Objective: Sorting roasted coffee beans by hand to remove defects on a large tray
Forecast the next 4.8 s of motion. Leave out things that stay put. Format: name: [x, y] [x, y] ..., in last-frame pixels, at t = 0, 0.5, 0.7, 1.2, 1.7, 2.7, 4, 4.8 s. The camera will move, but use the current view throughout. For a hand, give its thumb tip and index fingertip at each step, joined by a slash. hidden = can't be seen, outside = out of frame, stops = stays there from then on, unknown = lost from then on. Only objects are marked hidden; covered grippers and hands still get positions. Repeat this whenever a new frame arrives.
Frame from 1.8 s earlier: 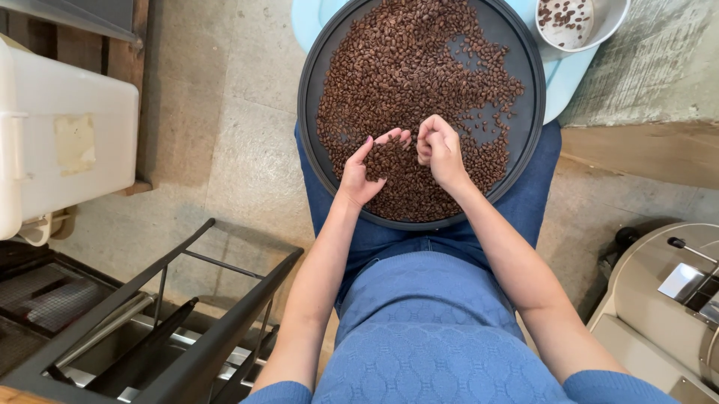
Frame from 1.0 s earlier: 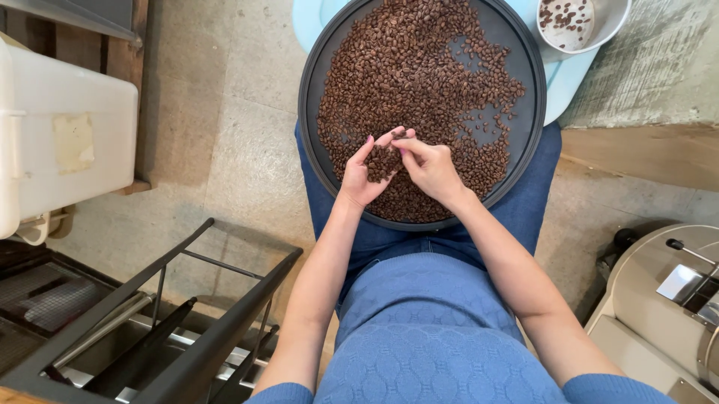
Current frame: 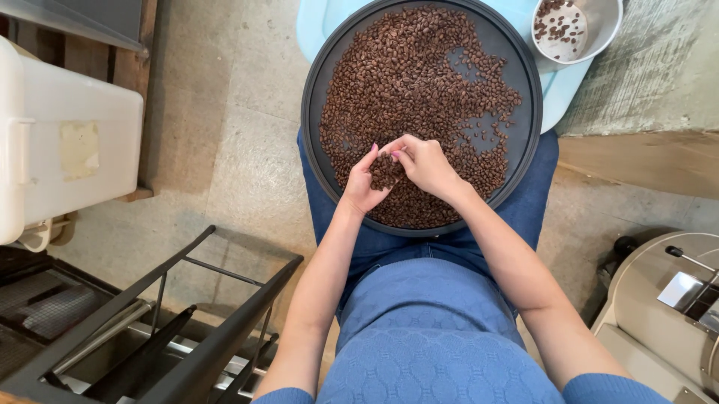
handful of roasted coffee beans: [384, 172] [380, 168] [378, 168] [380, 167] [381, 167] [382, 165] [394, 160] [374, 164]
left hand: [370, 147]/[396, 144] [368, 140]/[399, 134] [368, 140]/[400, 132] [368, 139]/[400, 132] [365, 138]/[401, 131] [364, 138]/[402, 130] [375, 139]/[407, 132] [355, 139]/[385, 130]
right hand: [395, 153]/[391, 153] [414, 163]/[399, 169] [396, 175]/[388, 166] [405, 152]/[397, 155] [417, 146]/[412, 136] [401, 177]/[393, 171] [380, 177]/[374, 170] [416, 130]/[405, 125]

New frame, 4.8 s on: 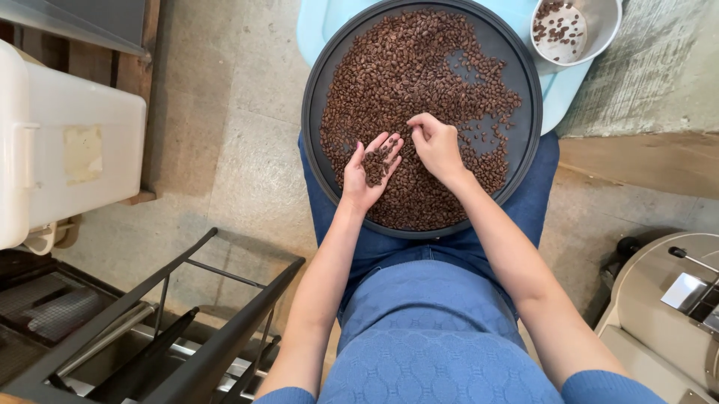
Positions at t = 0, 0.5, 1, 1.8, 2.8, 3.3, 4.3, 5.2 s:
right hand: [417, 131]/[406, 126] [414, 124]/[411, 122] [431, 120]/[421, 130] [438, 149]/[434, 143] [423, 165]/[423, 161] [399, 163]/[394, 152] [392, 162]/[386, 150] [428, 158]/[426, 149]

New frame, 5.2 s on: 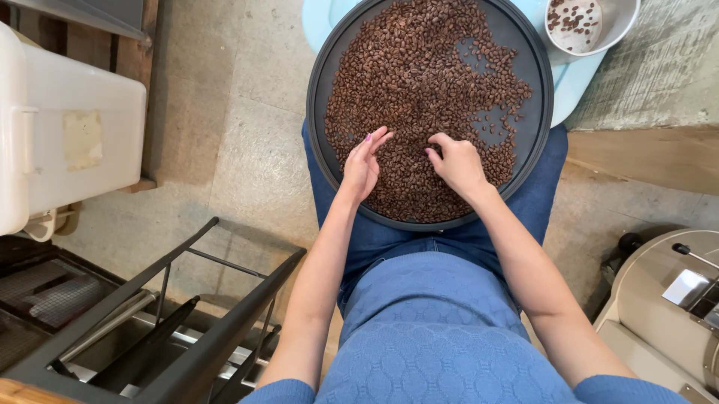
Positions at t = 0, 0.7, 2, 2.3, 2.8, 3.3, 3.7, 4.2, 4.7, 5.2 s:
right hand: [433, 151]/[431, 142] [406, 156]/[402, 150] [405, 154]/[401, 148] [423, 144]/[416, 146] [430, 146]/[418, 155] [434, 163]/[423, 162] [440, 158]/[431, 156] [424, 162]/[418, 153] [440, 143]/[437, 148] [457, 134]/[444, 131]

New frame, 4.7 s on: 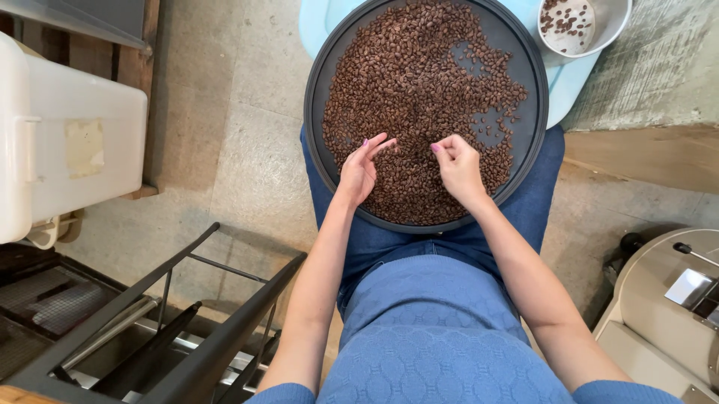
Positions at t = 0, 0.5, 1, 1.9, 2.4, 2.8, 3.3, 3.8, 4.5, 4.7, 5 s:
right hand: [436, 146]/[433, 151] [453, 137]/[439, 134] [414, 161]/[402, 148] [476, 150]/[474, 143] [446, 161]/[440, 153] [445, 162]/[441, 153] [439, 152]/[440, 158] [453, 159]/[439, 163] [419, 168]/[415, 164] [439, 144]/[436, 153] [477, 117]/[471, 120]

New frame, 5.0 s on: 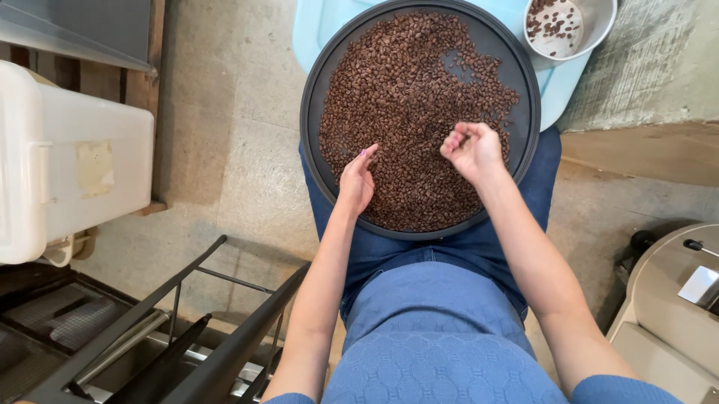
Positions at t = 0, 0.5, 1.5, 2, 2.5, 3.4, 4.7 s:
handful of roasted coffee beans: hidden hidden [407, 155] [382, 162] stops
left hand: [367, 150]/[376, 139] [397, 169]/[388, 148] [406, 179]/[388, 134] [363, 144]/[383, 136] stops
right hand: [470, 122]/[463, 126] outside/[560, 10] [419, 163]/[430, 136] [389, 167]/[380, 151] [457, 104]/[449, 99] [457, 106]/[449, 104] [441, 132]/[429, 131]

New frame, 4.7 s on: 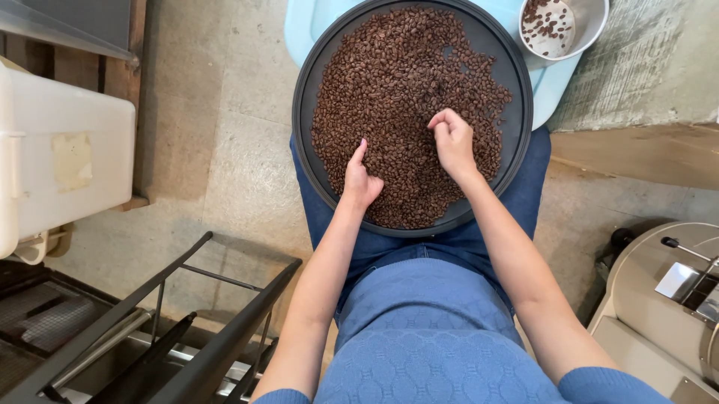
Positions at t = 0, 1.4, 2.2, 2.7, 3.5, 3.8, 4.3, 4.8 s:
right hand: [441, 128]/[429, 126] [393, 109]/[388, 101] [419, 121]/[407, 126] [394, 141]/[388, 137] [397, 146]/[389, 137] [391, 143]/[384, 136] [418, 126]/[411, 132] [403, 156]/[393, 149]

